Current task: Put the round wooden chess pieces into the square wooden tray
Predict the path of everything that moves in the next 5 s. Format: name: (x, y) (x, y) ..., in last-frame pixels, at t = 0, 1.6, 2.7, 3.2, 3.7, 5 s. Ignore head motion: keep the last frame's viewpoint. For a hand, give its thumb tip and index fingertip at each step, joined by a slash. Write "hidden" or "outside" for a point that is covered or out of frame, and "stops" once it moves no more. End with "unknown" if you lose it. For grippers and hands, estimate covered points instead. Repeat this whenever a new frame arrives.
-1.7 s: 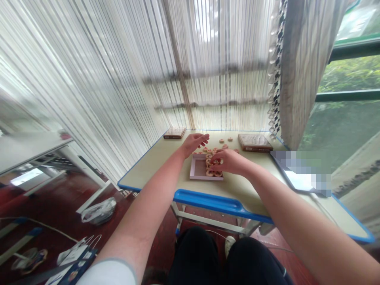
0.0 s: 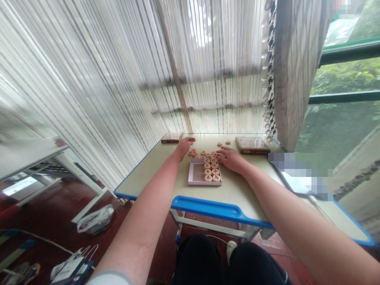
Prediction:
round wooden chess piece with red character: hidden hidden hidden hidden (192, 156) (201, 168)
left hand: (193, 144)/(196, 141) (187, 147)/(187, 148) (192, 151)/(197, 150) (193, 152)/(198, 150) (193, 153)/(191, 157) (199, 170)/(201, 169)
right hand: (218, 156)/(216, 152) (221, 159)/(222, 154) (224, 152)/(223, 147) (224, 152)/(221, 150) (224, 153)/(222, 153) (203, 173)/(203, 170)

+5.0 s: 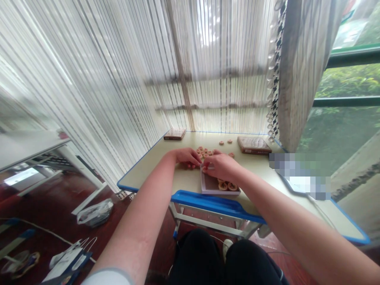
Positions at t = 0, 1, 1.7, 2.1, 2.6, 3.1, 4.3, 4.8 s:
left hand: (201, 167)/(203, 166) (191, 144)/(192, 144) (200, 151)/(202, 148) (200, 151)/(202, 149) (200, 153)/(203, 148) (195, 151)/(197, 143) (201, 156)/(197, 156) (202, 153)/(201, 150)
right hand: (206, 170)/(205, 167) (211, 155)/(211, 155) (230, 151)/(226, 146) (232, 151)/(228, 146) (243, 144)/(241, 136) (229, 153)/(224, 150) (231, 149)/(228, 144) (228, 155)/(228, 142)

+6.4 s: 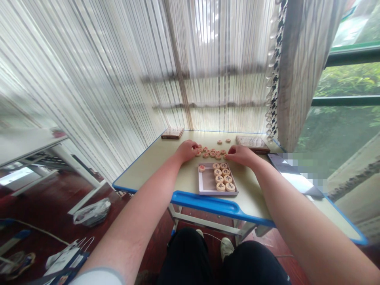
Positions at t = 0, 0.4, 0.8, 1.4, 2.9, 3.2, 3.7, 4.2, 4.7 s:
round wooden chess piece with red character: (226, 156) (226, 156) (210, 156) (202, 167) stops
round wooden chess piece with red character: hidden hidden hidden hidden (209, 164) (204, 173) stops
left hand: (198, 150)/(199, 149) (197, 149)/(198, 149) (197, 148)/(198, 147) (200, 146)/(200, 145) (188, 155)/(188, 152) (192, 158)/(192, 157) (192, 158)/(192, 157) (192, 157)/(193, 157) (192, 157)/(193, 153)
right hand: (226, 157)/(229, 155) (225, 157)/(228, 154) (211, 158)/(209, 156) (202, 169)/(200, 168) (209, 167)/(208, 164) (204, 176)/(204, 173) (202, 176)/(202, 173) (201, 175)/(201, 172) (224, 148)/(223, 145)

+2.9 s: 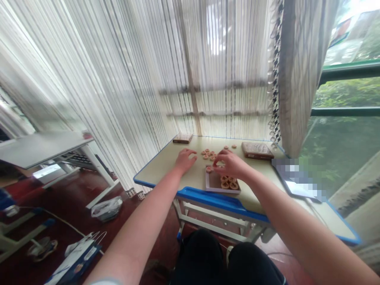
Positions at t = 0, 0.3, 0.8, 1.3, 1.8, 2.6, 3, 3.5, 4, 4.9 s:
round wooden chess piece with red character: (215, 165) (210, 173) stops
left hand: (197, 157)/(197, 154) (200, 160)/(199, 159) (200, 159)/(200, 159) (200, 159)/(201, 158) (200, 158)/(201, 155) (207, 150)/(208, 148) (210, 153)/(210, 151) (204, 151)/(208, 152) (202, 151)/(205, 150) (214, 152)/(214, 147)
right hand: (214, 167)/(214, 165) (210, 174)/(210, 173) (208, 174)/(208, 172) (208, 174)/(208, 171) (229, 152)/(228, 149) (230, 154)/(226, 151) (228, 152)/(227, 146) (226, 151)/(224, 150) (228, 152)/(225, 150) (215, 148)/(216, 147)

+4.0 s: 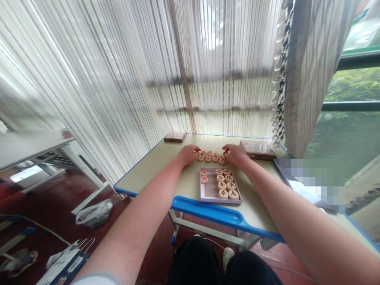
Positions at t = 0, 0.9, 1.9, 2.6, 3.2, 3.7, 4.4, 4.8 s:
left hand: (197, 152)/(200, 151) (210, 153)/(210, 148) (196, 152)/(196, 148) (197, 152)/(196, 150) (198, 151)/(199, 150) (202, 153)/(202, 153) (203, 152)/(204, 146) (209, 155)/(208, 147)
right hand: (226, 152)/(222, 150) (211, 150)/(213, 147) (205, 171)/(206, 166) (203, 173)/(206, 169) (211, 161)/(212, 160) (218, 158)/(218, 156) (216, 155)/(214, 152) (210, 156)/(208, 152)

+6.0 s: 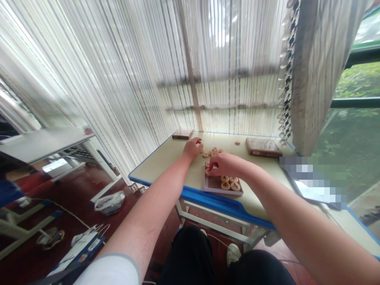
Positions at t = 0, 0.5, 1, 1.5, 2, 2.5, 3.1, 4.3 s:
round wooden chess piece with red character: hidden hidden hidden (221, 155) (225, 155) (222, 153) (206, 183) (207, 181)
left hand: (202, 145)/(202, 140) (202, 145)/(203, 142) (204, 150)/(208, 147) (209, 151)/(213, 151) (201, 147)/(207, 146) (196, 151)/(200, 148) (196, 151)/(199, 149) (195, 150)/(197, 149)
right hand: (209, 174)/(211, 170) (211, 173)/(210, 170) (229, 149)/(224, 146) (219, 153)/(218, 154) (223, 154)/(224, 154) (221, 155)/(221, 152) (207, 186)/(208, 185) (208, 182)/(207, 181)

